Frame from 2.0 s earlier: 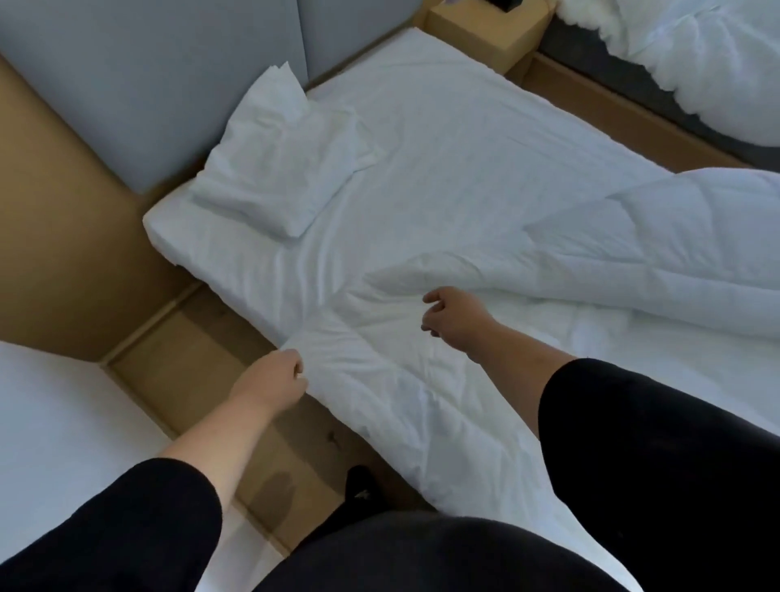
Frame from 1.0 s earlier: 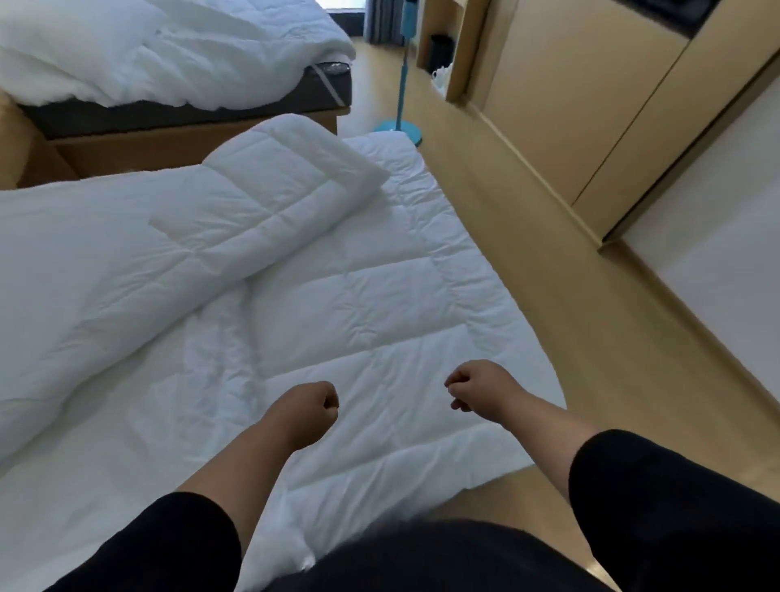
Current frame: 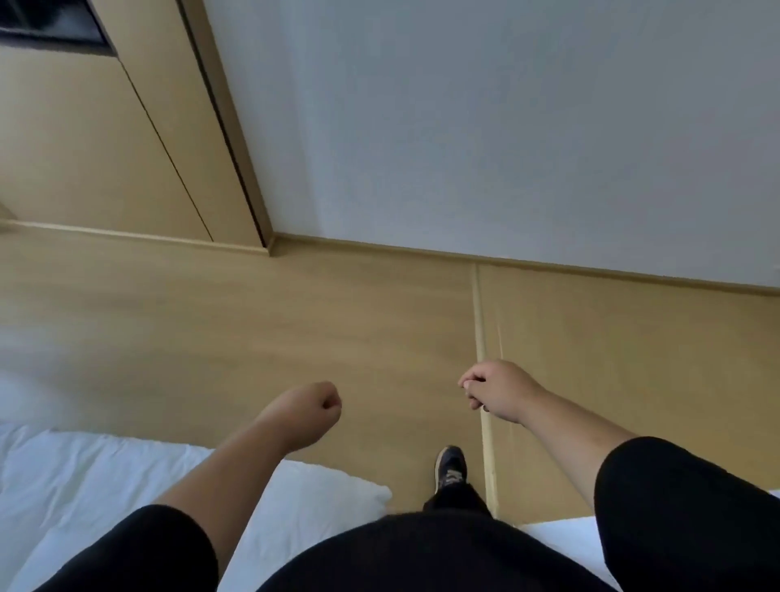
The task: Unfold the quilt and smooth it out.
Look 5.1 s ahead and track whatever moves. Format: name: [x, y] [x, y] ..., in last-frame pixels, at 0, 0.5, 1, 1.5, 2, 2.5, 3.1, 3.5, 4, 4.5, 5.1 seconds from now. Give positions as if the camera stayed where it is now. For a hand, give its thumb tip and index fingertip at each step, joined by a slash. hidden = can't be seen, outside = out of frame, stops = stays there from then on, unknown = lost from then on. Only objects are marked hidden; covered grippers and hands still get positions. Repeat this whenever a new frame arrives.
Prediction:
white padded quilt: [110, 482] [110, 482] [110, 482] [110, 482] [110, 482] [110, 482] [110, 482] [110, 482] [110, 482] outside outside
left hand: [331, 405]/[333, 414] [329, 260]/[335, 269] [188, 230]/[178, 246] [37, 213]/[32, 232] outside outside outside outside outside outside outside
right hand: [471, 386]/[461, 395] [444, 237]/[451, 248] [290, 200]/[300, 203] [118, 143]/[125, 147] outside outside outside outside outside outside outside

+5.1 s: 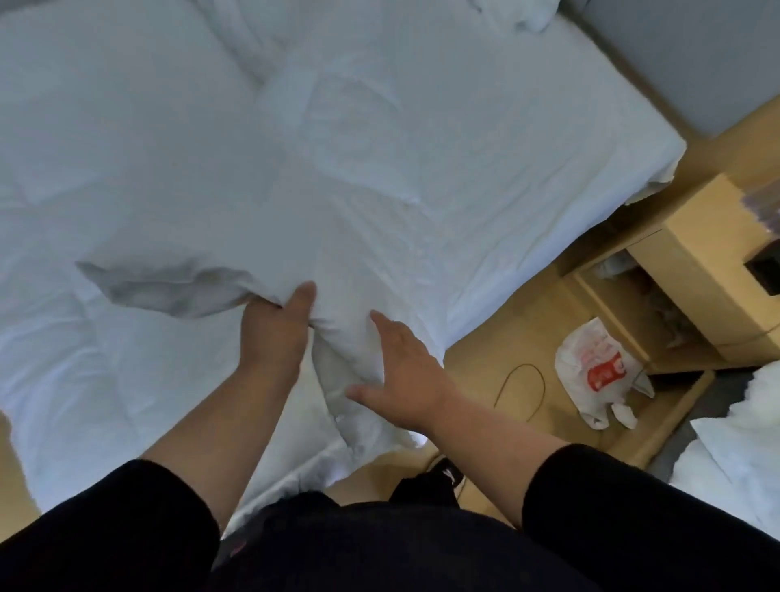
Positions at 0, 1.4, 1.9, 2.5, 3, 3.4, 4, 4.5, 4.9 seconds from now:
white padded quilt: [195, 214] [269, 218] stops
left hand: [312, 282]/[305, 274] [610, 279]/[596, 282] [562, 340]/[544, 338] outside outside unknown
right hand: [349, 383]/[374, 311] [709, 278]/[695, 273] [640, 232]/[617, 225] [416, 530]/[384, 509] outside outside outside outside outside

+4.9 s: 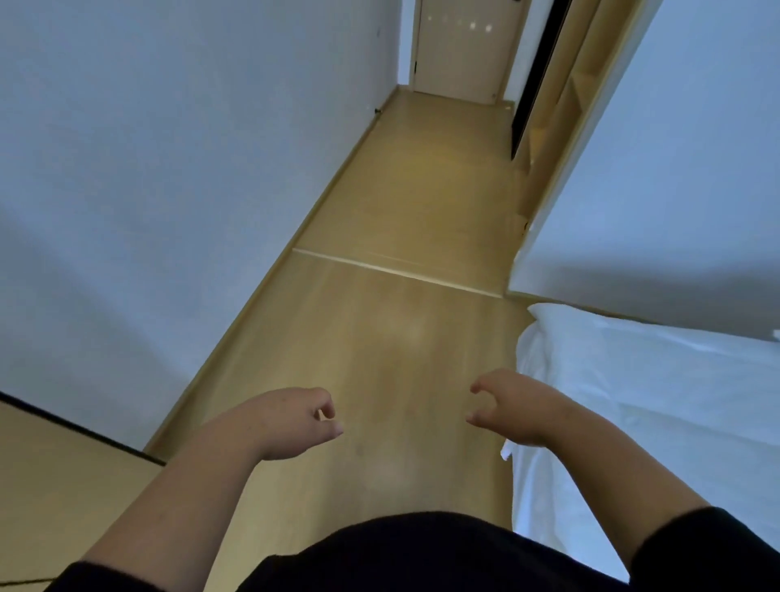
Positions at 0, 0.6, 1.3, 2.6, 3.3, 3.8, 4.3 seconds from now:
left hand: [347, 421]/[335, 416] [421, 203]/[414, 207] [544, 144]/[533, 152] outside outside outside outside
right hand: [466, 413]/[471, 386] [474, 252]/[489, 250] [584, 175]/[594, 180] outside outside outside outside

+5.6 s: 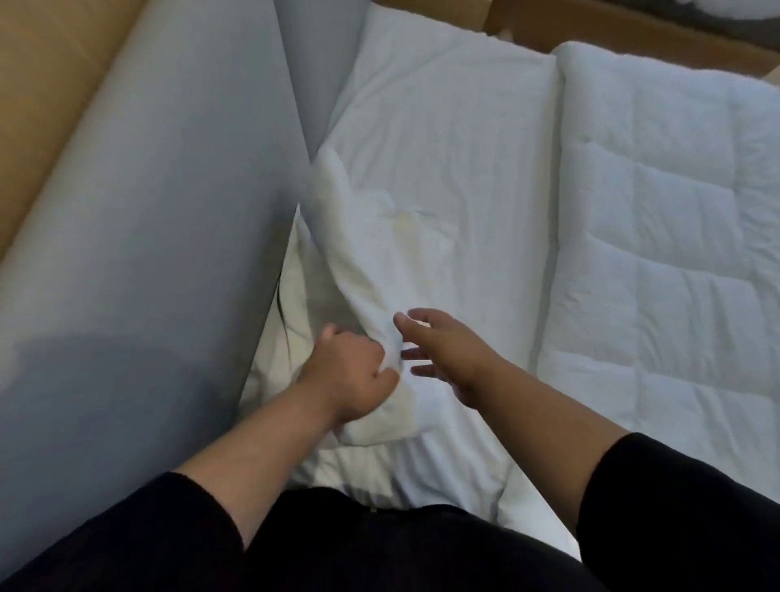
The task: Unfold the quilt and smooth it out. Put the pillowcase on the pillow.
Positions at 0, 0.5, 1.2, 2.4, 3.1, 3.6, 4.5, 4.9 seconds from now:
white pillowcase cloth: [360, 287] [455, 304] [514, 364] [552, 361] [618, 399] [603, 385] [577, 374] [553, 363]
left hand: [398, 362]/[371, 372] [533, 458]/[507, 440] [373, 420]/[368, 419] [552, 418]/[540, 401] [522, 407]/[502, 398] [478, 433]/[467, 435] [423, 386]/[394, 379] [459, 382]/[452, 374]
right hand: [390, 318]/[403, 319] [580, 323]/[575, 302] [563, 474]/[565, 458] [693, 392]/[680, 396] [730, 458]/[741, 457] [633, 427]/[629, 417] [569, 431]/[569, 414] [531, 399]/[547, 385]

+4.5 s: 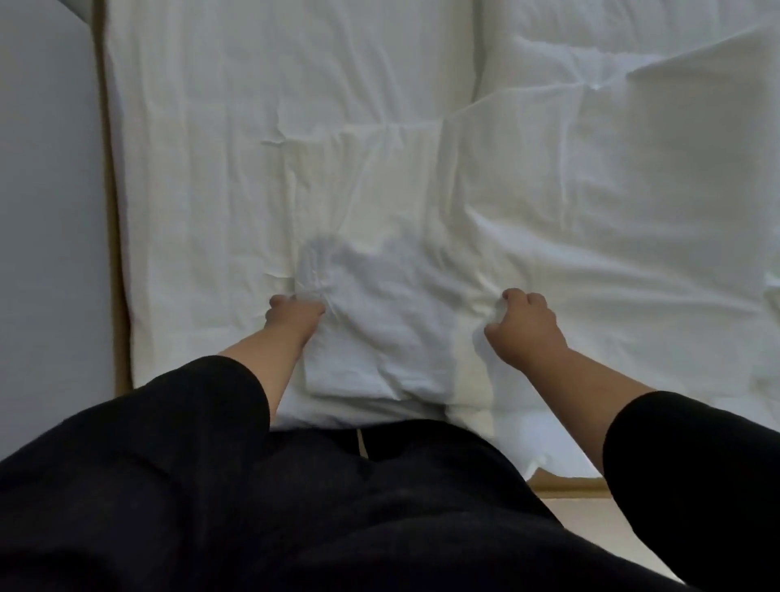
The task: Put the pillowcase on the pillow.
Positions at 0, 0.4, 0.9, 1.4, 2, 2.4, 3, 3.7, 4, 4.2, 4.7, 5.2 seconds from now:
white pillowcase cloth: [512, 250] [448, 250] [458, 227] [556, 393] [733, 532] [697, 441] outside outside outside outside [758, 385] outside
left hand: [319, 305]/[289, 303] [338, 299]/[338, 288] [420, 336]/[426, 325] [468, 239]/[480, 241] unknown
right hand: [502, 324]/[507, 301] [440, 300]/[470, 274] [435, 255]/[423, 232] [446, 440]/[441, 412] [671, 345]/[671, 350] outside outside outside outside outside outside outside

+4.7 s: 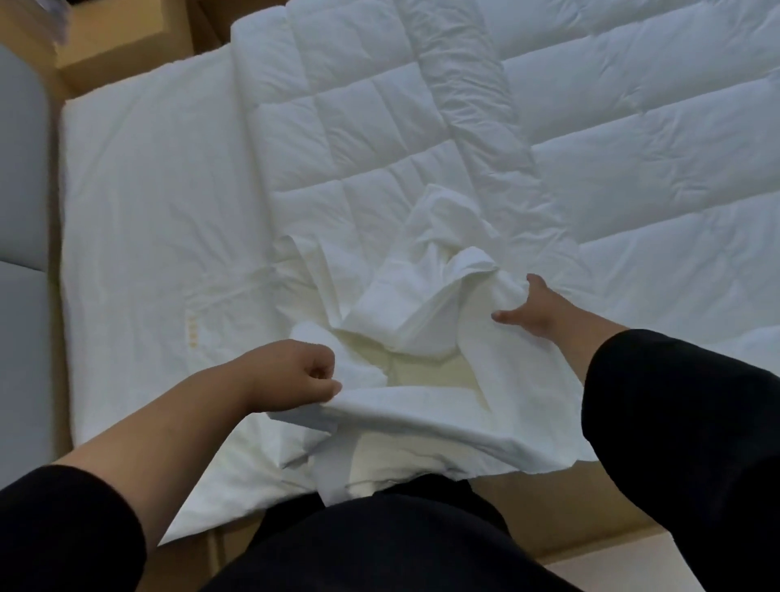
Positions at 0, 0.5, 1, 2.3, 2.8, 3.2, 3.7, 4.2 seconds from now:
white pillowcase cloth: [402, 360] [434, 365] [431, 335] [298, 372] [266, 403] outside [51, 499] hidden
left hand: [334, 385]/[313, 384] [475, 345]/[458, 311] [287, 194]/[275, 205] [260, 435]/[251, 399] [238, 437]/[222, 449] outside [137, 509]/[129, 506] unknown
right hand: [495, 314]/[528, 282] [470, 408]/[471, 395] [700, 415]/[714, 428] [311, 462]/[297, 491] [332, 502]/[341, 480] outside outside unknown

